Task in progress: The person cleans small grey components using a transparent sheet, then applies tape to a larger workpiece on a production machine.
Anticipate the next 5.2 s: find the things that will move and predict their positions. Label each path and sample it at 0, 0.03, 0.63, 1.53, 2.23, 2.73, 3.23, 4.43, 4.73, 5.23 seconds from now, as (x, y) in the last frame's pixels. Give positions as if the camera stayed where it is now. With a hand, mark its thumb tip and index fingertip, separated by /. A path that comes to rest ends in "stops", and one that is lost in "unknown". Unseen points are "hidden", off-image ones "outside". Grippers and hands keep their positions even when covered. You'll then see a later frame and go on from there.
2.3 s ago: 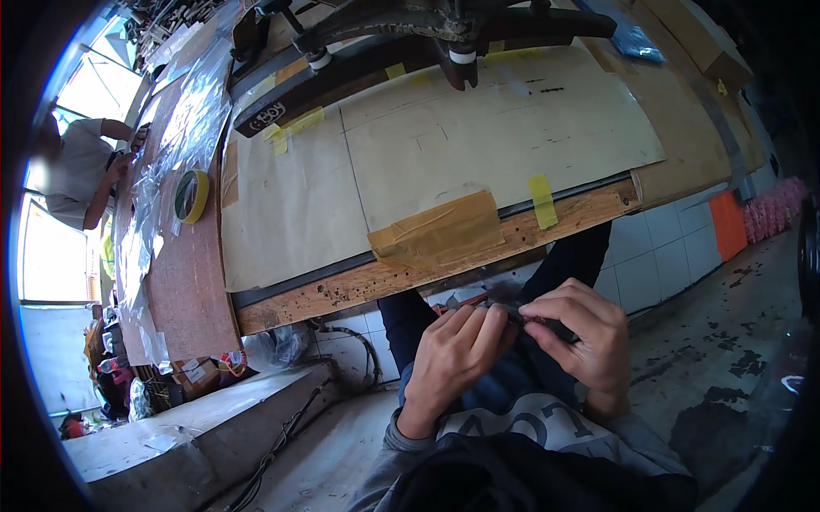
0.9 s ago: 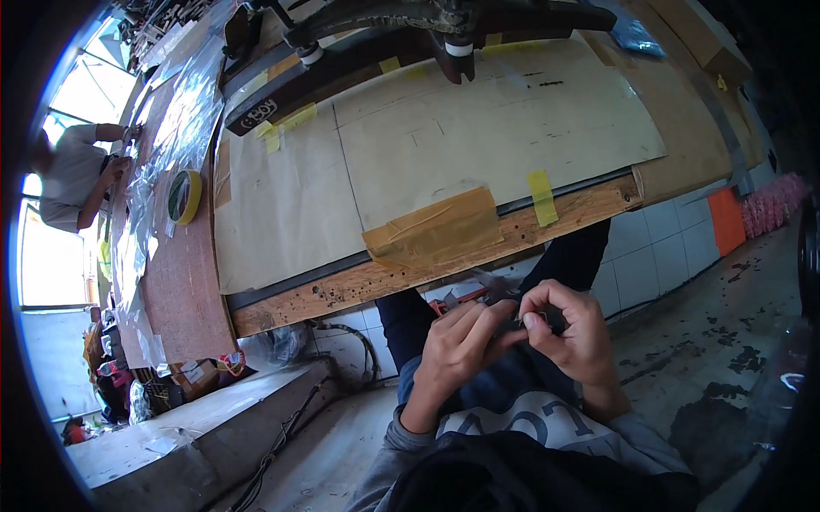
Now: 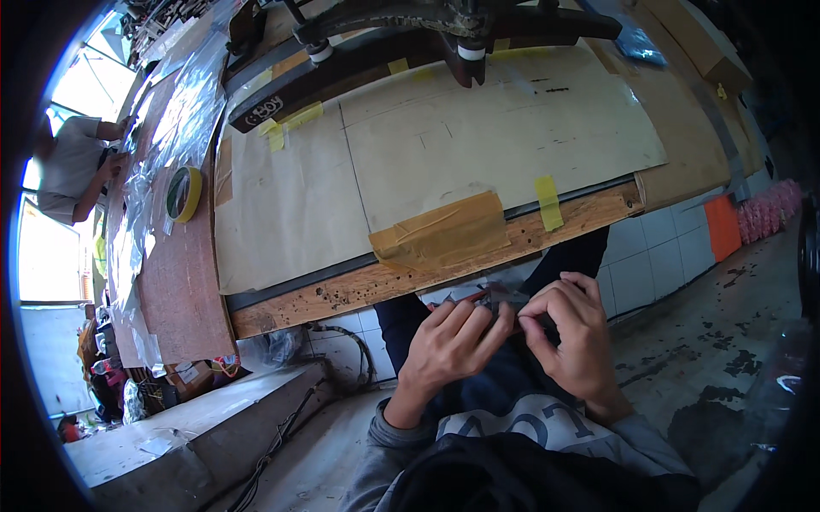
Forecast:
transparent plastic sheet: (505, 297) (504, 296) (505, 290) (514, 336) (517, 356) (489, 357) (136, 318) (342, 315) (434, 305) (533, 361)
small grey component: (515, 320) (515, 319) (523, 315) (452, 322) (474, 316) (345, 358) (112, 256) (298, 264) (477, 369) (494, 325)
small dark grey component: hidden hidden hidden hidden hidden hidden hidden (344, 246) (493, 342) (556, 333)
left hand: (500, 322)/(505, 303) (499, 321)/(506, 303) (520, 319)/(515, 304) (442, 325)/(454, 308) (471, 319)/(487, 313) (327, 364)/(353, 346) (109, 263)/(115, 260) (302, 262)/(268, 235) (471, 367)/(445, 338) (506, 349)/(504, 313)
right hand: (528, 319)/(535, 314) (528, 318)/(535, 313) (529, 314)/(534, 306) (598, 265)/(595, 267) (592, 274)/(594, 266) (730, 210)/(728, 203) (746, 185)/(743, 197) (634, 223)/(633, 201) (497, 383)/(500, 350) (561, 356)/(569, 313)

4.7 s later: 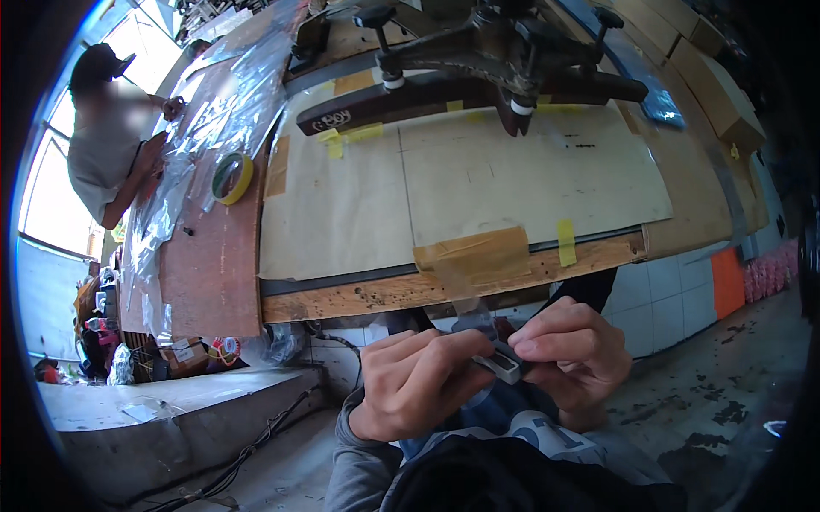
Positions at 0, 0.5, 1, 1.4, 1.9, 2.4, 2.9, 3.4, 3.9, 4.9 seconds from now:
transparent plastic sheet: (471, 307) (544, 364) (533, 362) (518, 354) (427, 378) (430, 371) (527, 384) (515, 338) (500, 334) (503, 334)
small grey component: (497, 366) (514, 332) (501, 322) (471, 335) (364, 365) (391, 352) (530, 355) (547, 363) (532, 362) (538, 367)
small dark grey component: (510, 349) (562, 348) (558, 332) (548, 325) (386, 254) (234, 241) stops
left hand: (491, 366)/(476, 336) (522, 352)/(523, 324) (512, 337)/(510, 319) (489, 352)/(482, 326) (345, 367)/(371, 362) (385, 354)/(401, 346) (518, 369)/(508, 347) (530, 372)/(530, 348) (517, 370)/(512, 343) (521, 370)/(531, 347)
right hand: (515, 375)/(522, 345) (566, 361)/(576, 326) (568, 342)/(569, 311) (561, 329)/(561, 300) (368, 270)/(368, 254) (394, 378)/(363, 336) (541, 361)/(554, 343) (558, 380)/(572, 357) (543, 368)/(552, 342) (543, 365)/(555, 345)

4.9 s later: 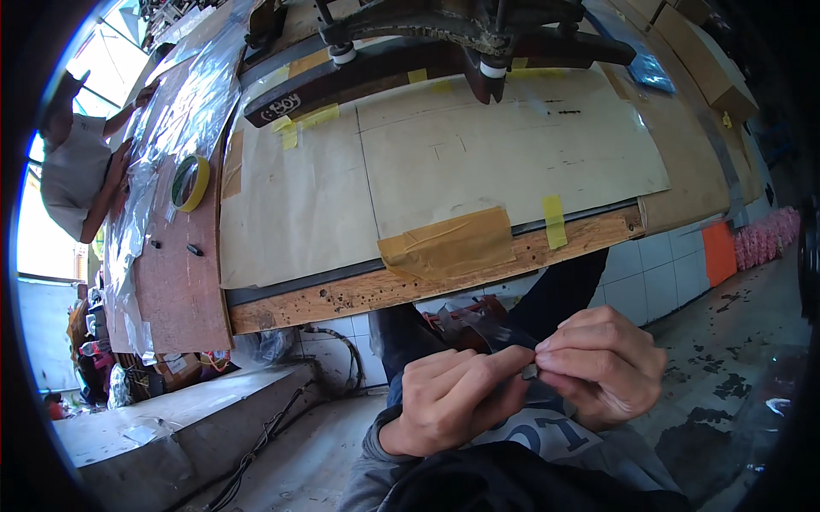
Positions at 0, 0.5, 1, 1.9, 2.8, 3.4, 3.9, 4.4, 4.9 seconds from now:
transparent plastic sheet: (487, 333) (492, 327) (499, 321) (496, 315) (486, 309) (526, 345) (524, 333) (516, 327) (515, 334)
small grey component: (529, 370) (528, 356) (530, 355) (512, 340) (499, 334) (523, 358) (503, 321) (492, 320) (487, 326)
left hand: (510, 370)/(520, 347) (516, 358)/(513, 338) (517, 354)/(523, 339) (516, 352)/(502, 323) (501, 339)/(486, 319) (519, 356)/(522, 338) (501, 327)/(502, 307) (492, 328)/(493, 309) (488, 327)/(490, 314)
right hand: (535, 368)/(548, 348) (547, 354)/(554, 348) (547, 340)/(555, 336) (531, 331)/(539, 328) (520, 335)/(525, 315) (577, 290)/(586, 285) (555, 326)/(553, 323) (545, 325)/(544, 337) (543, 344)/(542, 345)

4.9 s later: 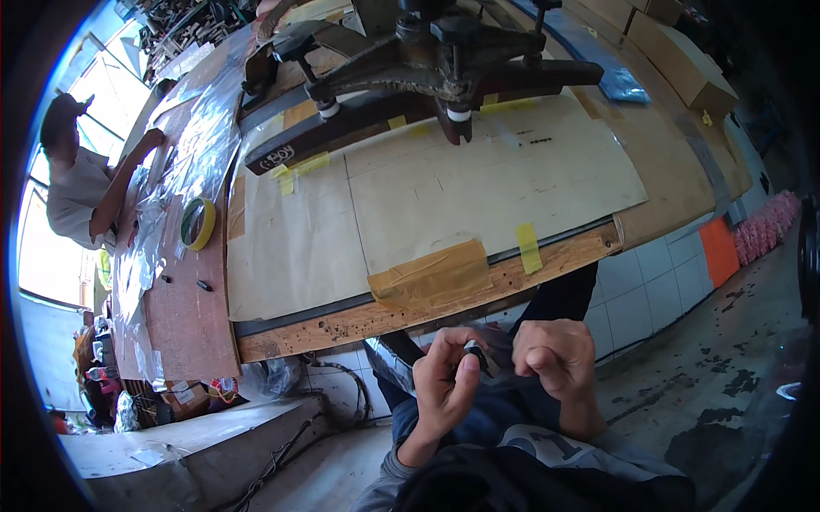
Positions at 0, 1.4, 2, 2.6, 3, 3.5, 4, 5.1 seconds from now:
transparent plastic sheet: (497, 356) (500, 361) (469, 338) (464, 336) (492, 358) (460, 331) (460, 331) (468, 334)
small grey component: (471, 351) (465, 345) (483, 364) (502, 358) (471, 351) (471, 348) (480, 348) (473, 362)
left hand: (472, 351)/(475, 339) (466, 347)/(464, 329) (493, 373)/(476, 349) (498, 362)/(497, 344) (468, 355)/(465, 340) (466, 352)/(463, 329) (476, 355)/(467, 327) (457, 361)/(466, 350)
right hand: (521, 363)/(522, 364) (535, 297)/(542, 292) (489, 366)/(494, 349) (508, 344)/(514, 340) (507, 357)/(517, 354) (481, 350)/(492, 331) (485, 344)/(493, 333) (467, 387)/(490, 359)

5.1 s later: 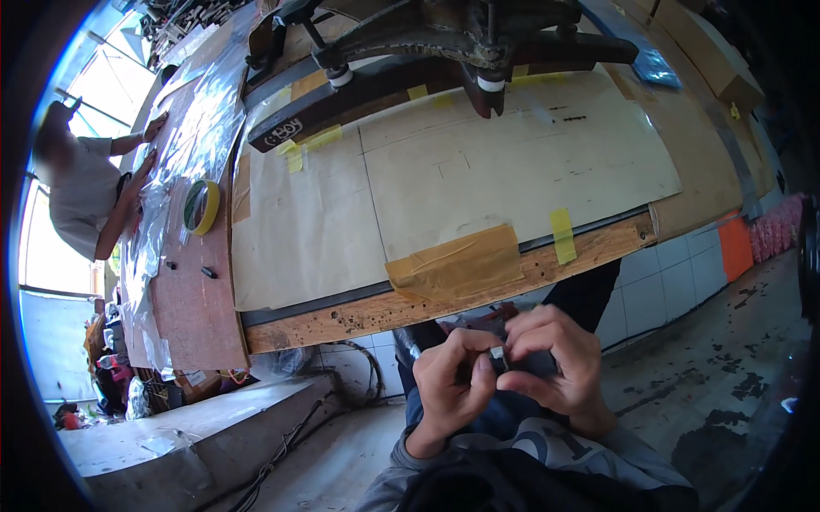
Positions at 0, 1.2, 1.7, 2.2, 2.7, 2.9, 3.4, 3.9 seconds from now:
transparent plastic sheet: (493, 325) (486, 327) (480, 320) (475, 327) (476, 341) (505, 374) hidden hidden
small grey component: (498, 357) (527, 347) (524, 335) (518, 340) (507, 357) (508, 355) (504, 364) (506, 371)
left hand: (481, 354)/(491, 342) (523, 368)/(515, 336) (504, 347)/(510, 325) (499, 353)/(503, 330) (506, 371)/(503, 353) (505, 379)/(491, 345) (521, 385)/(508, 376) (500, 412)/(512, 395)
right hand: (492, 386)/(518, 355) (535, 342)/(541, 338) (539, 324)/(542, 316) (526, 337)/(538, 328) (522, 383)/(529, 375) (529, 359)/(541, 350) (514, 370)/(523, 370) (543, 359)/(561, 360)

